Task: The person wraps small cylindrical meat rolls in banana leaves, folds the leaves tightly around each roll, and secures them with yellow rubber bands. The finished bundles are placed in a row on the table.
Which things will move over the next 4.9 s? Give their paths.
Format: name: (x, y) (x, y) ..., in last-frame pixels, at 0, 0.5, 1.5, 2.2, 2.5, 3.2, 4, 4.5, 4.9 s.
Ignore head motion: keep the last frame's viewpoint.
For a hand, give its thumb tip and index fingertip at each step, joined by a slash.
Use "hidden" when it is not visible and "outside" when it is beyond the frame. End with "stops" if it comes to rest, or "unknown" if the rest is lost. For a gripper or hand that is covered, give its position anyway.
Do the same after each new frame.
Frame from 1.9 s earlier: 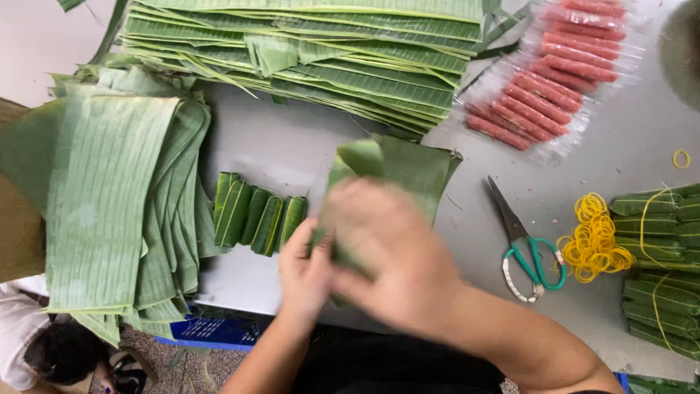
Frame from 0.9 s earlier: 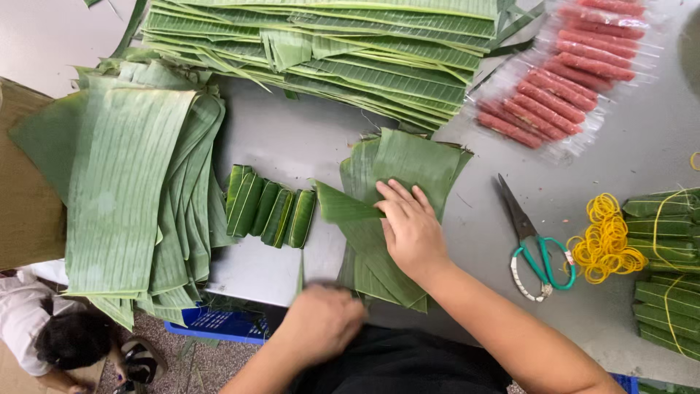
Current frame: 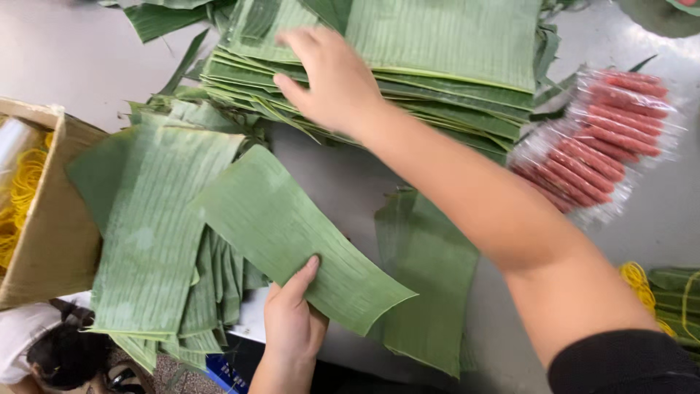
rectangular banana leaf piece: (301, 241) (276, 217) (254, 320) (410, 196) (412, 215) (453, 289) (472, 279) (448, 273) (449, 274)
narrow dark banana leaf strip: (323, 13) (257, 27) (340, 55) (518, 219) (504, 184) (479, 366) (490, 266) (497, 211) (497, 211)
plastic-wrapped pink meat roll: (547, 197) (547, 197) (547, 197) (547, 197) (547, 197) (547, 197) (547, 197) (535, 199) (534, 207)
left hand: (313, 262)/(318, 239) (273, 230)/(288, 195) (249, 200)/(251, 185) (406, 218)/(413, 206) (433, 266)/(444, 280) (427, 265)/(446, 271) (437, 319)/(466, 299) (443, 359)/(456, 302) (443, 330)/(449, 300)
right hand: (283, 82)/(286, 42) outside (409, 202)/(384, 145) (603, 268)/(574, 303) (509, 269)/(507, 242) (467, 364)/(433, 328) (536, 201)/(547, 187) (543, 212)/(552, 201) (549, 206)/(561, 200)

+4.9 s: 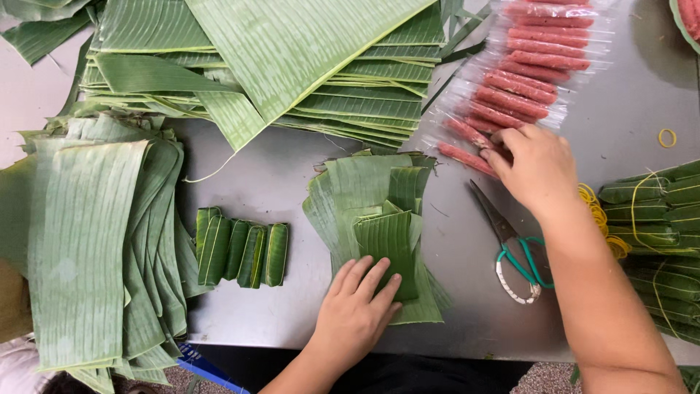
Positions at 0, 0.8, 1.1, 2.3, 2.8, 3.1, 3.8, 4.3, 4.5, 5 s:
rectangular banana leaf piece: (385, 252) (373, 230) stops
plastic-wrapped pink meat roll: (468, 132) (376, 245) (381, 243) (380, 264) (380, 249) (380, 250) (375, 259) (382, 265) (380, 262) hidden
left hand: (396, 306)/(395, 276) (387, 261)/(390, 247) (393, 271)/(397, 245) (374, 269)/(386, 230) (337, 254)/(377, 233) (372, 246)/(379, 231) (371, 251)/(380, 251) (354, 268)/(344, 277) (365, 268)/(361, 262) (379, 256)/(375, 245)
right hand: (485, 153)/(496, 144) (415, 265)/(401, 252) (422, 259)/(406, 253) (430, 265)/(411, 274) (425, 258)/(407, 255) (413, 266)/(400, 243) (405, 274)/(394, 252) (411, 266)/(420, 272) (401, 265)/(418, 263) (398, 265)/(389, 245)

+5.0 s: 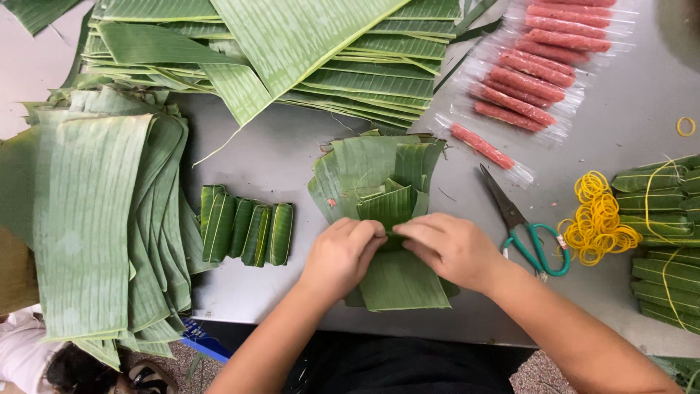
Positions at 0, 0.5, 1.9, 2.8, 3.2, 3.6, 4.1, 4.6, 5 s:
banana leaf outer wrapper: (366, 175) (366, 175) (366, 175) (372, 193) (372, 197) (370, 192) (366, 184) (395, 225) (423, 225)
rectangular banana leaf piece: (388, 213) (383, 206) (370, 239) (384, 241) hidden hidden hidden hidden hidden
narrow dark banana leaf strip: (410, 164) (410, 164) (402, 197) (397, 196) (397, 192) hidden hidden hidden hidden
left hand: (387, 240)/(383, 230) (376, 227)/(373, 212) (305, 303)/(312, 276) (385, 255)/(381, 237) (375, 245)/(373, 225) (366, 209)/(360, 198) (361, 210)/(351, 180) (398, 239)/(396, 202) (433, 235)/(424, 193)
right hand: (406, 251)/(397, 229) (406, 234)/(394, 218) (397, 263)/(390, 233) (397, 255)/(392, 232) (390, 244)/(382, 221) (381, 217)/(376, 198) (388, 210)/(371, 188) (417, 225)/(408, 176) (447, 265)/(452, 216)

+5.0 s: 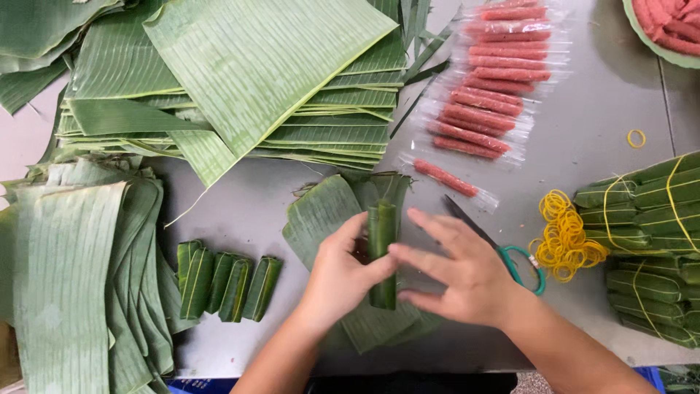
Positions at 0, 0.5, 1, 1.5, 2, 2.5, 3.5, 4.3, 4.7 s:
banana leaf outer wrapper: (382, 254) (447, 268) (392, 253) (406, 264) (420, 274) (439, 288) (414, 267) (389, 242) (388, 264)
yellow rubber band: hidden hidden hidden hidden hidden hidden (467, 221) (440, 235) (424, 242)
left hand: (393, 262)/(383, 222) (437, 314)/(437, 206) (393, 250)/(403, 217) (377, 240)/(420, 274) (407, 318)/(413, 224) (427, 329)/(437, 232) (404, 319)/(424, 220) (368, 255)/(397, 196) (421, 294)/(350, 229)
right hand: (407, 291)/(398, 245) (455, 309)/(453, 230) (395, 271)/(390, 226) (389, 244)/(387, 233) (433, 232)/(419, 224) (442, 242)/(431, 246) (453, 254)/(454, 242) (403, 303)/(410, 291) (427, 255)/(419, 215)

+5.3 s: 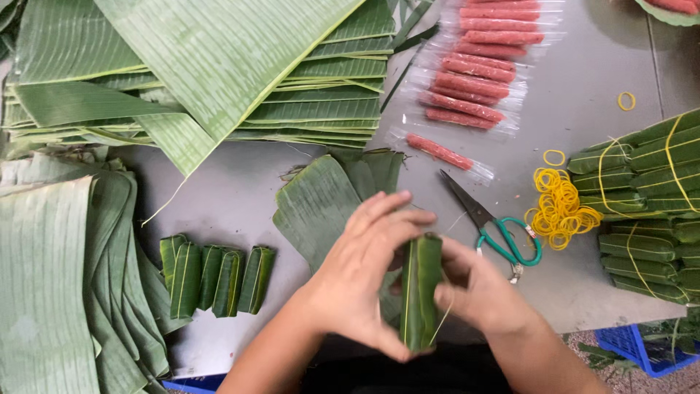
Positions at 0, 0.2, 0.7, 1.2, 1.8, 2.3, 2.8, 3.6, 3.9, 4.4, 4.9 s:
banana leaf outer wrapper: (421, 291) (387, 341) (216, 290) (209, 301) stops
large banana leaf sheet: (224, 46) (224, 46) (224, 55) (284, 129) (334, 155) (362, 162) (474, 119) (542, 199) (380, 203) (334, 237) outside
torn banana leaf piece: hidden hidden hidden hidden hidden (254, 202) (169, 243) (28, 311) stops
yellow rubber band: (441, 320) (412, 337) hidden hidden hidden hidden hidden hidden hidden hidden hidden
left hand: (424, 351)/(417, 231) outside/(392, 278) (253, 334)/(237, 277) (285, 253)/(296, 240) (250, 247)/(267, 224) (225, 241)/(239, 227) unknown
right hand: (441, 293)/(409, 248) (421, 298)/(383, 276) (221, 142)/(225, 165) (359, 202)/(358, 219) (356, 268)/(348, 265) (405, 216)/(405, 245) (534, 257)/(519, 278) (531, 215)/(524, 186) (417, 248)/(407, 232) (397, 292)/(386, 294) (342, 341)/(335, 322)

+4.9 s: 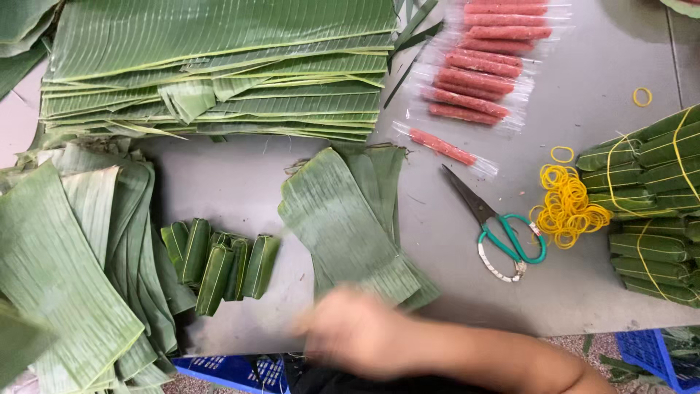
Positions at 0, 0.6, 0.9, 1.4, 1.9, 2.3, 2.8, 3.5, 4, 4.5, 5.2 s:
large banana leaf sheet: (20, 339) (363, 304) (373, 310) (348, 228) (362, 224) (362, 234) (358, 228) (355, 211) (349, 263) (353, 254) hidden
plastic-wrapped pink meat roll: (442, 148) (442, 148) (442, 148) (437, 146) (364, 247) (362, 265) (354, 256) hidden hidden hidden hidden
grey-green banana leaf piece: (348, 230) (348, 230) (348, 230) (348, 230) (339, 182) (338, 181) (338, 181) (338, 181) (338, 181) (340, 209) (339, 208)
left hand: (85, 320)/(66, 328) (316, 247)/(367, 236) (349, 249)/(374, 243) (379, 307)/(379, 260) (342, 312)/(353, 287) (332, 270)/(335, 271) (350, 282)/(345, 256) (346, 240)/(345, 221) (354, 318)/(361, 293) (344, 255)/(340, 245) (344, 256)/(342, 241)
right hand: (328, 324)/(324, 307) (370, 331)/(342, 315) (405, 375)/(376, 331) (451, 160)/(461, 153) (397, 254)/(383, 248) (396, 260)/(404, 272) (379, 286)/(371, 257) (379, 240)/(362, 223) (379, 292)/(362, 265) (374, 274)/(361, 251) (362, 256)/(352, 233)

